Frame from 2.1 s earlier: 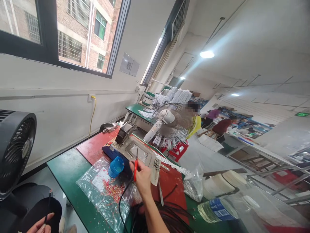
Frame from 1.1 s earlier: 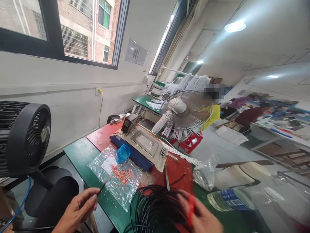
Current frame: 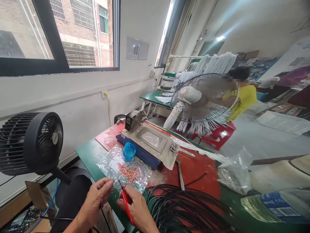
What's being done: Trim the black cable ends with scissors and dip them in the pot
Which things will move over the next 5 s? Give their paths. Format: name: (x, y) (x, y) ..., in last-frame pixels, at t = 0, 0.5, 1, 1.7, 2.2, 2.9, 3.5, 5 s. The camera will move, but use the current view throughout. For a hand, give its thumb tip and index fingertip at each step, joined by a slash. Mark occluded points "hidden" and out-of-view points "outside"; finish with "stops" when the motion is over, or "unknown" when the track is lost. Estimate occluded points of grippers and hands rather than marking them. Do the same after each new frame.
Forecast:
red-handled scissors: (126, 201) (124, 202) (134, 194) stops
black cable: (102, 209) (102, 211) (106, 216) (109, 217) (109, 218) (111, 218) stops
left hand: (113, 180)/(115, 183) (117, 182)/(117, 183) (121, 190)/(123, 190) (124, 193)/(124, 196) (124, 191)/(124, 201) (123, 191)/(123, 202) (123, 191)/(122, 206) (124, 194)/(122, 205)
right hand: (117, 198)/(122, 201) (117, 197)/(127, 208) (126, 185)/(125, 199) (127, 186)/(125, 201) (128, 186)/(125, 203) (127, 187)/(125, 203) (125, 188)/(126, 202) (126, 189)/(128, 202)

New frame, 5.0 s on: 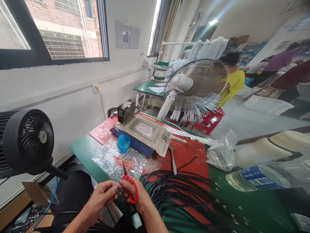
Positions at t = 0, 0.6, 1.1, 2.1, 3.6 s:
red-handled scissors: (129, 183) (129, 183) (129, 184) (129, 182) (115, 196)
black cable: (108, 208) (108, 209) (109, 210) (109, 208) (101, 215)
left hand: (119, 184)/(118, 195) (118, 186)/(118, 195) (119, 187)/(118, 197) (118, 182)/(119, 187) (102, 176)/(105, 178)
right hand: (120, 180)/(123, 191) (120, 181)/(123, 190) (120, 183)/(123, 191) (121, 178)/(123, 189) (115, 193)/(111, 188)

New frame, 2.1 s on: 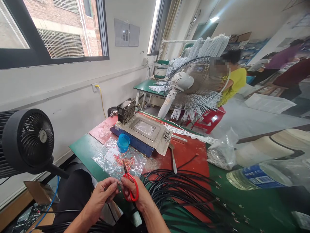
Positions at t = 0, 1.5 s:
red-handled scissors: (129, 181) (115, 195)
black cable: (109, 207) (101, 214)
left hand: (118, 181)/(119, 186) (102, 175)/(105, 177)
right hand: (121, 177)/(123, 188) (115, 192)/(111, 187)

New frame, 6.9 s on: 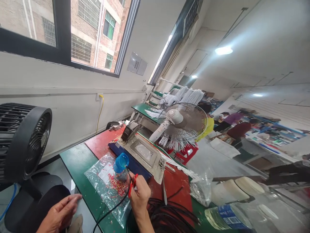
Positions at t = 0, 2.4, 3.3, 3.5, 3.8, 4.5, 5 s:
red-handled scissors: (131, 182) (119, 205) (111, 221) (112, 221) (115, 218) (121, 209) (125, 210)
right hand: (130, 178)/(128, 176) (110, 206)/(109, 210) (104, 220)/(116, 227) (104, 220)/(118, 226) (108, 212)/(119, 224) (114, 207)/(114, 217) (119, 201)/(115, 220)

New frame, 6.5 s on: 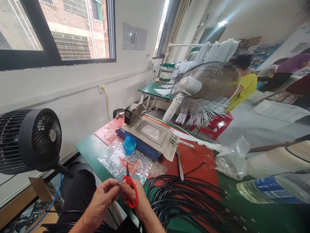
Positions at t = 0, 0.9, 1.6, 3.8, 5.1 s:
red-handled scissors: (130, 187) (128, 186) (126, 187) (161, 131) (160, 131)
black cable: (110, 212) (106, 215) (108, 203) (154, 154) (153, 154)
left hand: (119, 186)/(120, 187) (115, 185)/(116, 181) (112, 186)/(114, 182) unknown
right hand: (121, 183)/(124, 193) (119, 182)/(121, 190) (116, 184)/(119, 191) (154, 126)/(158, 131) (154, 127)/(156, 130)

